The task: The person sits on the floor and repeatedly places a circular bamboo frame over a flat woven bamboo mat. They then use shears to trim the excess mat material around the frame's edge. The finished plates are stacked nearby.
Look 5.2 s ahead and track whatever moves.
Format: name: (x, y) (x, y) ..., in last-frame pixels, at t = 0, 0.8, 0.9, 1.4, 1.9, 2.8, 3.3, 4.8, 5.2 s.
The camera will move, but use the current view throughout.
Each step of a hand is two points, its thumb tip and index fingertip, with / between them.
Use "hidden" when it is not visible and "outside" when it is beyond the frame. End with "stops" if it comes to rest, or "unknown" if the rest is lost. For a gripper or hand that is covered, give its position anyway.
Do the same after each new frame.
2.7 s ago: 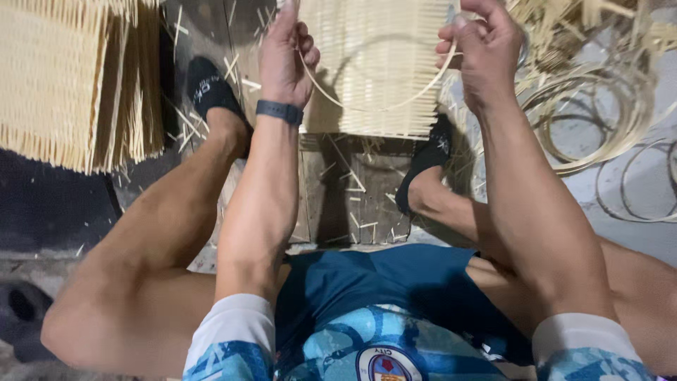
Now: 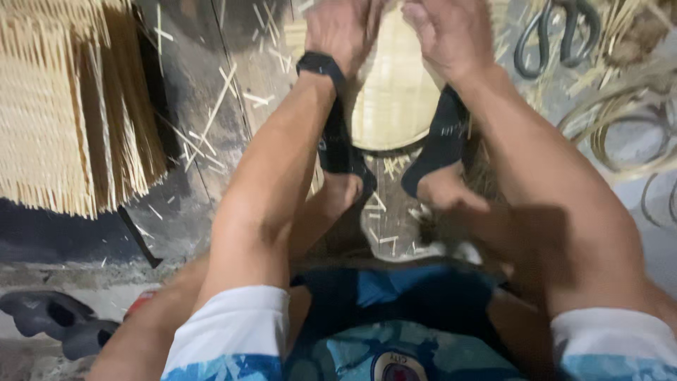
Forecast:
thin bamboo hoop: (394, 74) (395, 77) (393, 73) (405, 57) (368, 70) (380, 65) (383, 66) (395, 69) (394, 66)
woven bamboo mat (plate body): (394, 76) (394, 78) (393, 73) (402, 56) (366, 69) (377, 67) (380, 67) (391, 69) (390, 66)
round wooden mold: hidden hidden hidden (403, 57) (376, 68) (384, 72) (385, 70) (396, 72) (394, 68)
large metal shears: (559, 23) (559, 23) (559, 23) (559, 23) (545, 17) (523, 98) (492, 100) (481, 42) (480, 44)
right hand: (404, 25)/(401, 7) outside/(432, 26) outside/(427, 8) (635, 41)/(640, 40) (526, 64)/(563, 27) (491, 99)/(465, 115) (472, 115)/(495, 116) (491, 69)/(514, 55) (488, 67)/(510, 63)

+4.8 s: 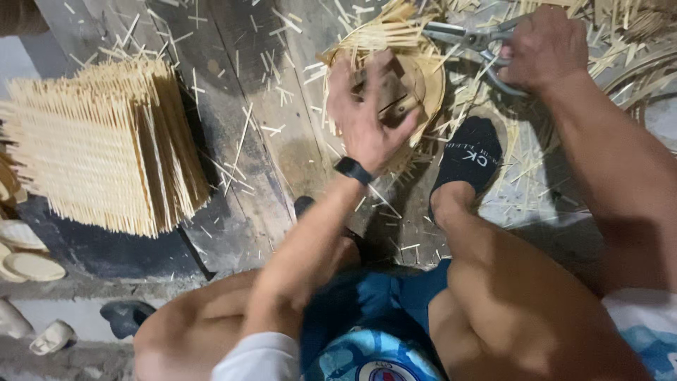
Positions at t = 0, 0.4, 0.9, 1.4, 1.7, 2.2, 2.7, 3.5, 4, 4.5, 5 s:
thin bamboo hoop: (386, 85) (388, 81) (388, 82) (383, 82) (381, 81) (384, 85) (389, 89) (393, 93) (390, 102) (385, 103) (398, 109)
woven bamboo mat (plate body): (386, 85) (388, 81) (388, 82) (383, 82) (381, 81) (384, 85) (389, 89) (393, 93) (390, 102) (385, 103) (398, 109)
round wooden mold: (387, 87) (388, 83) (393, 84) (387, 82) (389, 83) (389, 88) (391, 92) (394, 97) (392, 102) (383, 110) (396, 113)
large metal shears: (481, 42) (478, 45) (471, 43) (459, 37) (478, 44) (473, 44) (454, 40) (450, 53) (445, 49) (553, 51) (552, 39)
left hand: (418, 115)/(380, 58) (418, 117)/(375, 51) (397, 132)/(402, 58) (419, 89)/(377, 61) (419, 101)/(374, 57) (408, 127)/(390, 75) (416, 114)/(366, 59) (403, 139)/(415, 68) (386, 152)/(424, 95) (366, 41)/(359, 38) (415, 40)/(405, 36)
right hand: (501, 66)/(523, 47) (494, 64)/(519, 56) (486, 56)/(511, 33) (485, 42)/(507, 23) (498, 36)/(508, 24) (502, 52)/(506, 36) (481, 63)/(501, 36) (483, 63)/(501, 49) (469, 63)/(482, 36) (533, 52)/(616, 1) (440, 85)/(449, 86)

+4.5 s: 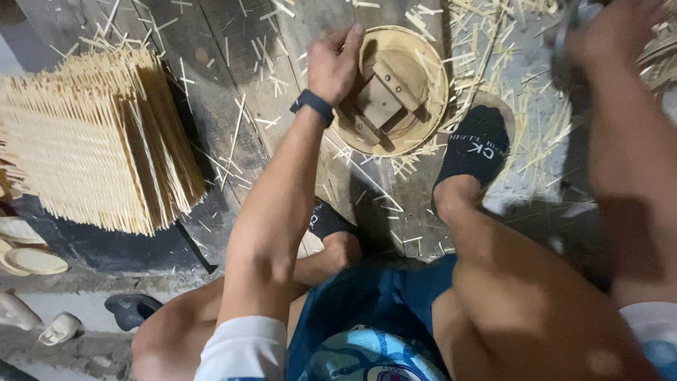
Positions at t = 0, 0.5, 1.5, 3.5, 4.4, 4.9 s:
thin bamboo hoop: (386, 91) (400, 97) (389, 72) outside hidden hidden
woven bamboo mat (plate body): (386, 91) (400, 97) (389, 72) outside hidden hidden
round wooden mold: (384, 98) (398, 101) (382, 69) (400, 60) (444, 76) (392, 51)
large metal shears: (571, 32) (567, 18) stops
square woven bamboo mat: (61, 153) (61, 153) (61, 153) (61, 153) (61, 153) (75, 149)
left hand: (365, 23)/(357, 20) (419, 21)/(408, 17) (352, 112)/(360, 109) (279, 38)/outside unknown
right hand: (546, 32)/outside (445, 70)/(455, 71) (447, 83)/(446, 90) (448, 71)/(425, 52) (483, 71)/(488, 62) (434, 102)/(428, 108)

